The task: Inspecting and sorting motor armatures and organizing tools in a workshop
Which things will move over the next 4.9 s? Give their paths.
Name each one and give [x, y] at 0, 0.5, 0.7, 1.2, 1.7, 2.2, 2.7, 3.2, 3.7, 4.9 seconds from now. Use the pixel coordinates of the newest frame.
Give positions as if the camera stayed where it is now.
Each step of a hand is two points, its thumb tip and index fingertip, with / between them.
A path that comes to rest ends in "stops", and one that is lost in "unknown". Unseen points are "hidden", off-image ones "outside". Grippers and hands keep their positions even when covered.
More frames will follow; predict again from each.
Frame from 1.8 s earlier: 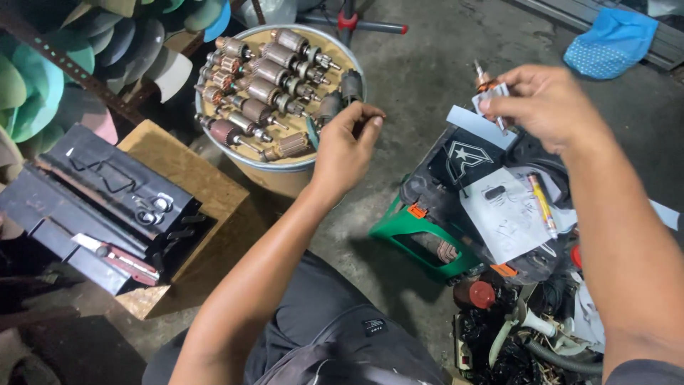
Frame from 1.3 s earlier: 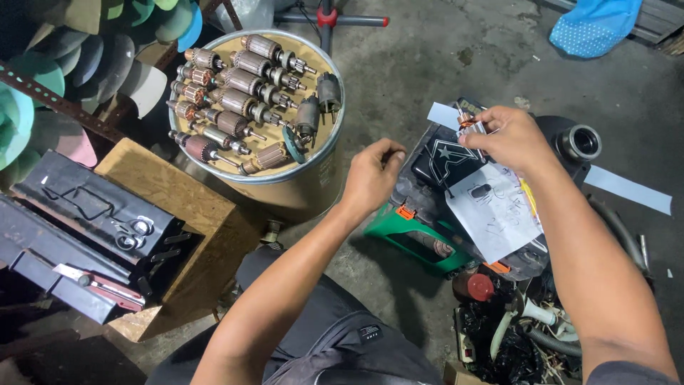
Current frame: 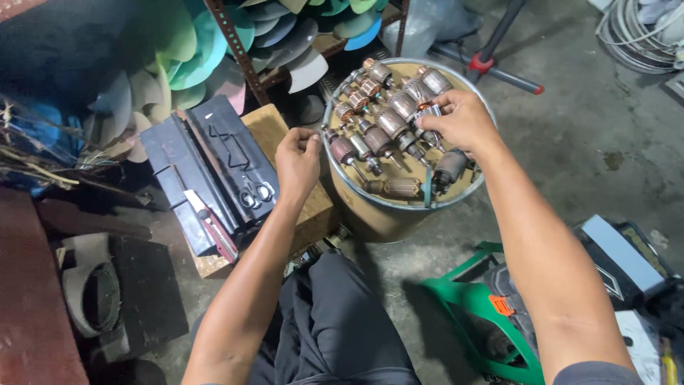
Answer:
small copper armature with white insulation: [429, 114] [366, 105] [370, 101] [408, 92] [416, 101] [411, 103] [365, 89] [311, 131] [318, 171] [309, 190]
left hand: [315, 139]/[317, 137] [271, 112]/[274, 109] [281, 95]/[286, 91] [309, 58]/[312, 57] [328, 115]/[330, 111] [347, 130]/[348, 126] [285, 75]/[287, 69] [266, 116]/[266, 113] [282, 134]/[286, 132] [296, 152]/[294, 156]
right hand: [421, 124]/[431, 106] [355, 117]/[369, 98] [360, 112]/[373, 94] [403, 102]/[414, 86] [407, 112]/[421, 95] [405, 115]/[416, 99] [360, 100]/[371, 79] [304, 141]/[314, 126] [315, 176]/[322, 167] [307, 195]/[316, 187]

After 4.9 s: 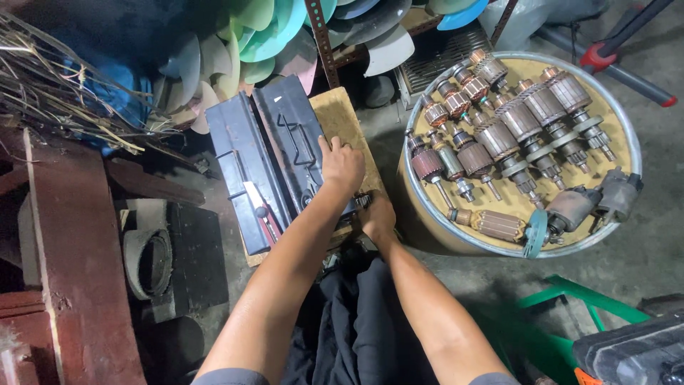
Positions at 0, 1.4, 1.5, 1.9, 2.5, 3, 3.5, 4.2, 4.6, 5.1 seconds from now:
left hand: [355, 160]/[351, 161] [349, 188]/[349, 176] [348, 206]/[346, 191] [325, 270]/[321, 254] outside outside [211, 319]/[211, 294] [214, 208]/[215, 192] [244, 159]/[248, 145] [315, 158]/[317, 152]
right hand: [360, 207]/[370, 198] [366, 209]/[375, 191] [368, 210]/[380, 194] [356, 231]/[371, 204] [191, 383]/[181, 347] outside [235, 321]/[231, 293] [239, 215]/[237, 198] [272, 177]/[272, 161] [334, 188]/[330, 178]

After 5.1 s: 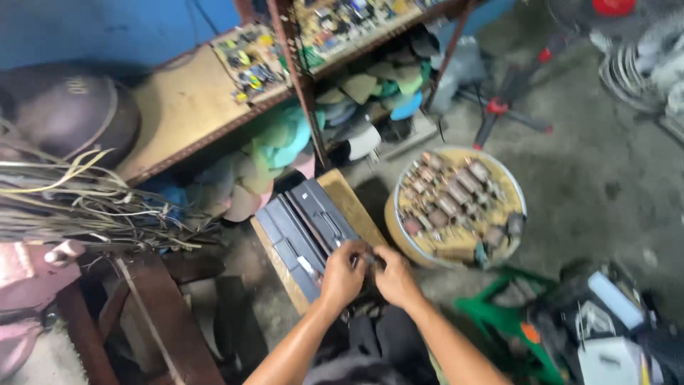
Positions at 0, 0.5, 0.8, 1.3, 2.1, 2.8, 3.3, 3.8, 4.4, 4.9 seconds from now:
reddish motor armature: [413, 226] [413, 226] [419, 218] [422, 217] [353, 236] [281, 264] [291, 248] [221, 174] [152, 112] [140, 109]
left hand: [366, 256]/[366, 251] [416, 236]/[414, 231] [418, 222]/[414, 224] [418, 224]/[416, 228] [352, 233]/[354, 239] [297, 255]/[298, 257] [303, 238]/[286, 225] [240, 186]/[245, 183] [190, 133]/[184, 121] [189, 131]/[182, 123]
right hand: [372, 263]/[368, 256] [420, 243]/[425, 230] [430, 208]/[434, 212] [436, 219]/[437, 215] [355, 243]/[364, 235] [308, 269]/[293, 251] [304, 255]/[306, 245] [252, 179]/[265, 185] [196, 118]/[211, 122] [185, 124]/[198, 124]

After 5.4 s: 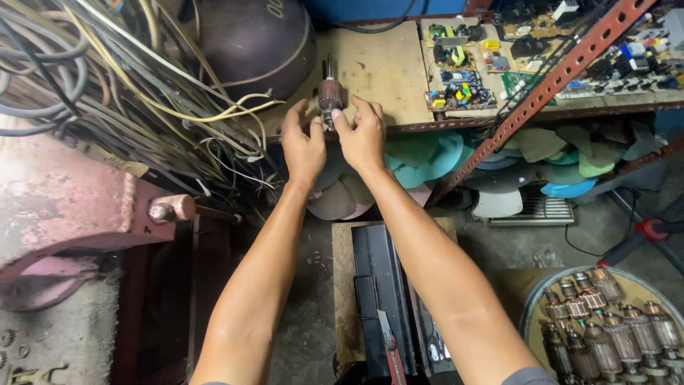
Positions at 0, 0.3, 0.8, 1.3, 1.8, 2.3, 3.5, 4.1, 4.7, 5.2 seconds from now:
reddish motor armature: [330, 94] [330, 94] [330, 103] [314, 100] [306, 81] stops
slim gray-green motor armature: [558, 356] [558, 356] [558, 356] [558, 356] [558, 356] [558, 356] [558, 356] [572, 349] [581, 360] [594, 384]
brown motor armature: [582, 361] [582, 361] [582, 361] [582, 361] [582, 361] [582, 361] [617, 383] stops
left hand: [317, 120]/[305, 100] [344, 168]/[338, 153] [336, 111]/[335, 80] [331, 106]/[321, 83] [346, 114]/[326, 89] [502, 293]/[504, 284] [579, 356]/[549, 334] [567, 345]/[541, 329] [574, 351]/[547, 337] [574, 363]/[558, 339]
right hand: [336, 114]/[354, 100] [365, 174]/[371, 160] [402, 223]/[403, 207] [398, 223]/[398, 207] [409, 214]/[410, 197] [507, 285]/[511, 269] [593, 375]/[606, 360] [585, 374]/[598, 358] stops

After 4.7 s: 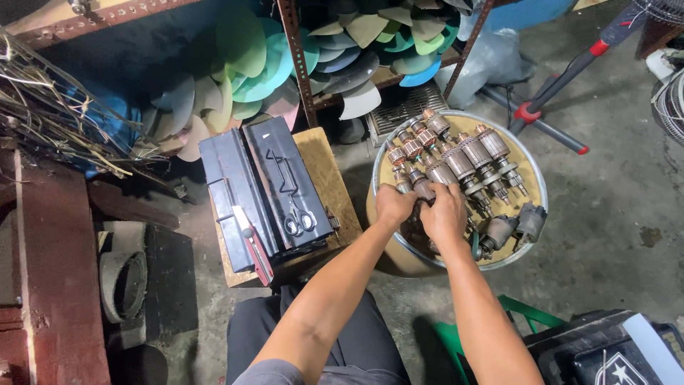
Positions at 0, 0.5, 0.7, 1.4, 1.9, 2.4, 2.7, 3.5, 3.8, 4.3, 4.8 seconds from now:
slim gray-green motor armature: [404, 186] [398, 186] [389, 187] [200, 91] outside outside outside outside stops
brown motor armature: [424, 189] [426, 189] [420, 186] [396, 175] stops
left hand: [413, 193]/[397, 195] [399, 190]/[394, 185] [392, 186]/[387, 185] [197, 78]/[201, 87] outside outside outside outside [74, 5]/[66, 2] outside outside
right hand: [422, 204]/[431, 190] [424, 206]/[432, 190] [408, 200]/[400, 167] [212, 116]/[218, 92] outside outside outside outside [93, 7]/[109, 15] outside outside

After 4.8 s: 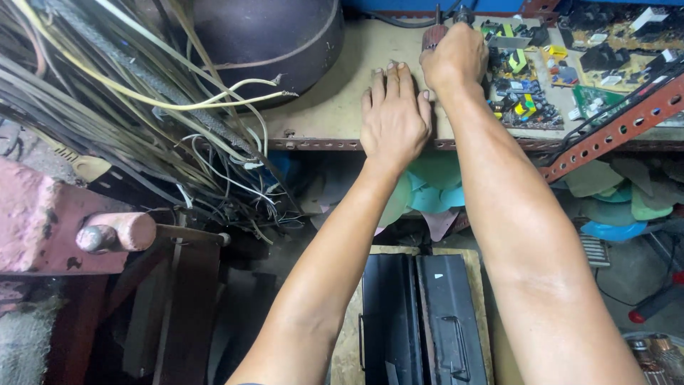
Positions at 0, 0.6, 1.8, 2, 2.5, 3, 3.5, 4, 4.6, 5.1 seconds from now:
reddish motor armature: [434, 40] [440, 28] [458, 20] [458, 20] [458, 20] hidden hidden hidden hidden hidden
left hand: [425, 94]/[398, 64] [425, 94]/[396, 66] [477, 186]/[486, 165] [515, 304]/[528, 289] outside outside outside outside outside outside
right hand: [434, 54]/[446, 55] [433, 44]/[454, 40] [480, 179]/[500, 150] [531, 310]/[541, 280] outside outside outside outside outside outside

